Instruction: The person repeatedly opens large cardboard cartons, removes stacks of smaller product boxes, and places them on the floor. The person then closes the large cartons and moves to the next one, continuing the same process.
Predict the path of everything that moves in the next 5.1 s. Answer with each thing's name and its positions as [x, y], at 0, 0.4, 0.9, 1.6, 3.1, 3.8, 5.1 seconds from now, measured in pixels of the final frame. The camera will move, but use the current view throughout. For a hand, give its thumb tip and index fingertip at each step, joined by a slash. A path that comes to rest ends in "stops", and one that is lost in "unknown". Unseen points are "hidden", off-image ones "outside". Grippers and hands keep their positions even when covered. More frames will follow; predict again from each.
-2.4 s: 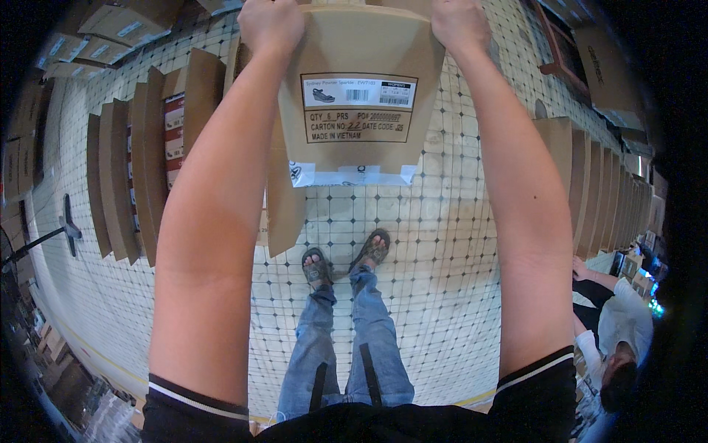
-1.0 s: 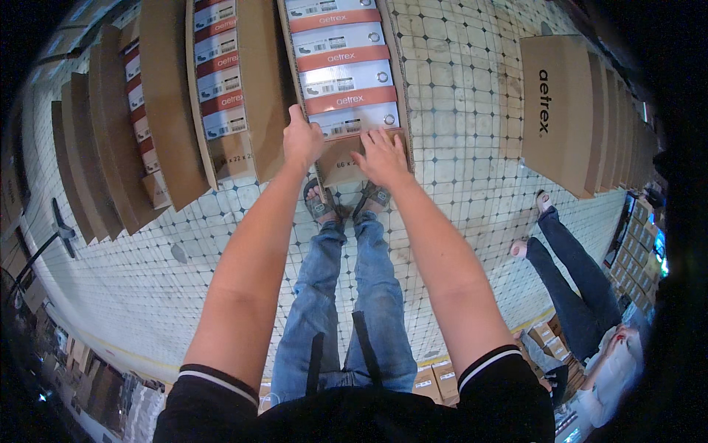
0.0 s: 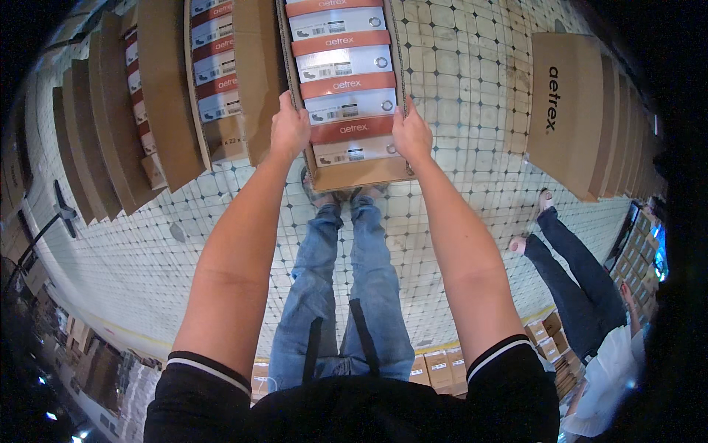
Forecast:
brown Aetrex carton of shoe boxes: [345, 69] [344, 61] [344, 65] [345, 62] [354, 49] [350, 43] [582, 103]
left hand: [300, 111]/[289, 93] [299, 111]/[288, 93] [302, 115]/[289, 96] [305, 119]/[291, 100] [317, 133]/[300, 108] [312, 131]/[297, 106] [564, 203]/[559, 202]
right hand: [396, 109]/[408, 97] [405, 108]/[412, 96] [404, 112]/[413, 99] [406, 123]/[411, 104] outside unknown

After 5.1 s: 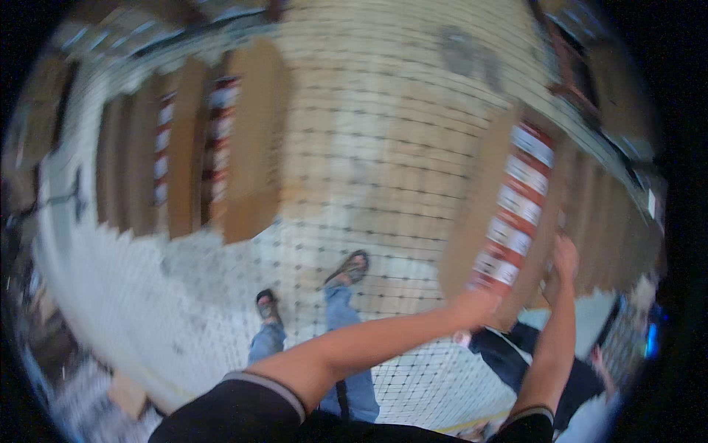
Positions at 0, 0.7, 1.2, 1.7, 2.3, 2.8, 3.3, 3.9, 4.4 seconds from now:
brown Aetrex carton of shoe boxes: [511, 210] [498, 201] stops
brown Aetrex carton of shoe boxes: [238, 144] [238, 144] [233, 128] [248, 97] [244, 101] [236, 124] [258, 153] [243, 171] [248, 170]
left hand: [486, 308]/[482, 307] [211, 239]/[199, 221] [177, 208]/[176, 195] [138, 45]/[143, 35] [137, 45]/[144, 35] [182, 193]/[176, 176] [221, 190]/[209, 174] [202, 182]/[200, 177] [202, 183]/[200, 177]
right hand: [553, 240]/[553, 238] [258, 281]/[274, 267] [242, 212]/[262, 214] outside outside [236, 191]/[253, 176] [228, 223]/[236, 212] [230, 265]/[234, 263] [247, 209]/[268, 198]

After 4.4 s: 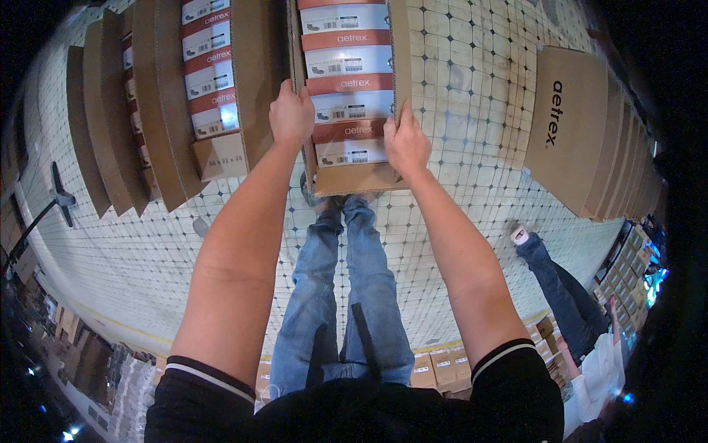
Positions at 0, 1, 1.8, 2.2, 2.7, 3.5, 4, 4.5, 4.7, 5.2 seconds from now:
brown Aetrex carton of shoe boxes: [350, 72] [357, 63] [360, 64] [359, 56] [361, 46] [358, 47] [357, 46] [361, 56] [358, 57] [397, 54]
left hand: [306, 90]/[293, 84] [307, 92]/[296, 88] [300, 106]/[293, 100] [302, 109]/[294, 101] [302, 110]/[296, 104] [302, 101]/[296, 96] [303, 100]/[294, 96] [305, 98]/[296, 93] [302, 97]/[292, 91] [374, 74]/[371, 63]
right hand: [389, 119]/[406, 105] [418, 118]/[423, 116] outside outside outside [411, 102]/[417, 101] [412, 102]/[418, 94] [410, 99]/[416, 92] [410, 95]/[417, 93] [490, 75]/[497, 84]

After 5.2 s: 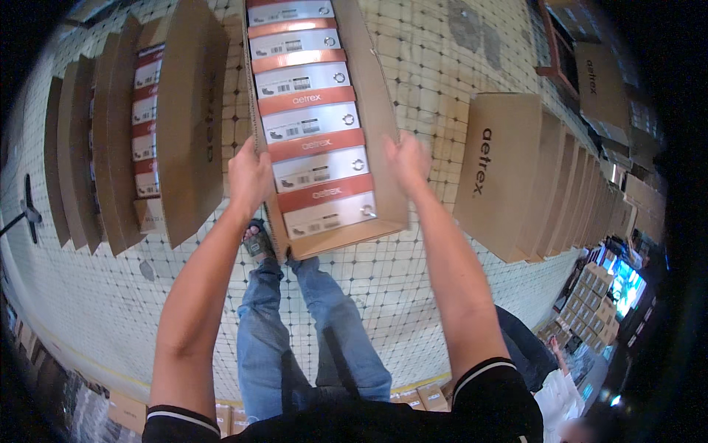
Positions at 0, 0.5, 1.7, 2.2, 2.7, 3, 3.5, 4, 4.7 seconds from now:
brown Aetrex carton of shoe boxes: [313, 122] [454, 136] stops
brown Aetrex carton of shoe boxes: [166, 127] [166, 127] [158, 131] [172, 116] [184, 103] [185, 99] [181, 104] [160, 108] [188, 158]
left hand: [263, 153]/[265, 141] [468, 363]/[475, 361] [134, 241]/[135, 240] [40, 98]/[43, 94] unknown
right hand: [385, 139]/[395, 147] [520, 279]/[513, 279] [198, 235]/[211, 241] [96, 44]/[134, 32] unknown

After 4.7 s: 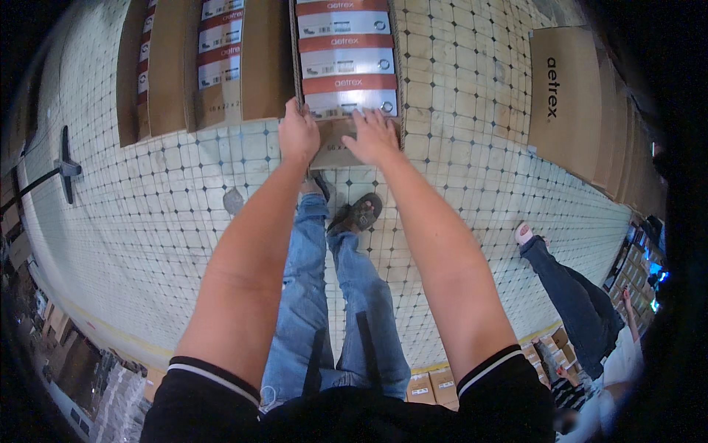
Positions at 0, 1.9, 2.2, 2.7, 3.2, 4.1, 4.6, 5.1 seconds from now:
brown Aetrex carton of shoe boxes: [347, 55] [347, 61] [348, 59] [349, 53] [351, 52] [365, 37] [366, 38] [543, 63]
left hand: [306, 106]/[298, 99] [299, 119]/[289, 109] [300, 120]/[290, 110] [303, 123]/[291, 110] [303, 128]/[293, 114] [306, 140]/[295, 120] [314, 137]/[312, 115] [590, 174]/[587, 171]
right hand: [347, 127]/[354, 109] [407, 121]/[418, 109] [407, 119]/[416, 108] [408, 126]/[414, 111] [407, 114]/[420, 101] outside [446, 16]/[456, 31] [622, 115]/[616, 119]

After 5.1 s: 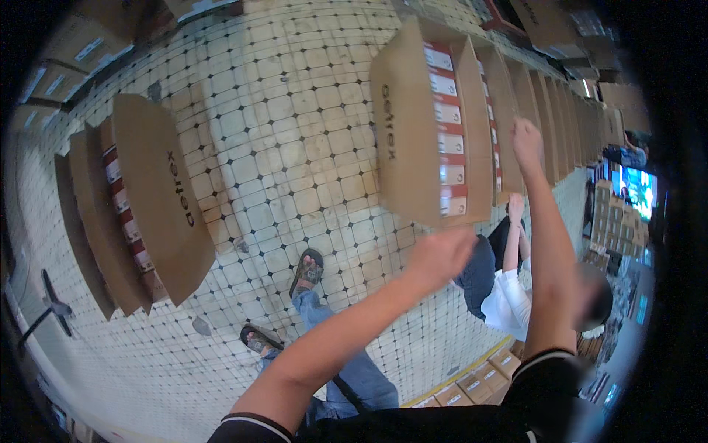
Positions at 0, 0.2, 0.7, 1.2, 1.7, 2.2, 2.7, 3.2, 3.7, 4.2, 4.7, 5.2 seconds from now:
brown Aetrex carton of shoe boxes: [149, 205] [149, 205] [149, 205] [147, 191] [141, 180] [135, 177] [131, 181] [156, 213] [166, 201] [174, 207] stops
left hand: [469, 245]/[467, 241] [455, 324]/[444, 320] [170, 311]/[161, 306] [144, 297]/[133, 279] [31, 191]/[33, 180] [23, 182]/[24, 170] [45, 199]/[43, 188] [159, 299]/[148, 285] [140, 258]/[131, 241] stops
right hand: [518, 126]/[513, 133] [466, 214]/[464, 221] [227, 333]/[234, 319] [183, 278]/[202, 272] [53, 139]/[72, 115] [45, 122]/[65, 97] [59, 158]/[71, 136] [205, 350]/[211, 339] [170, 273]/[173, 257] [178, 295]/[183, 284] [191, 236]/[207, 225] [195, 241]/[205, 230]

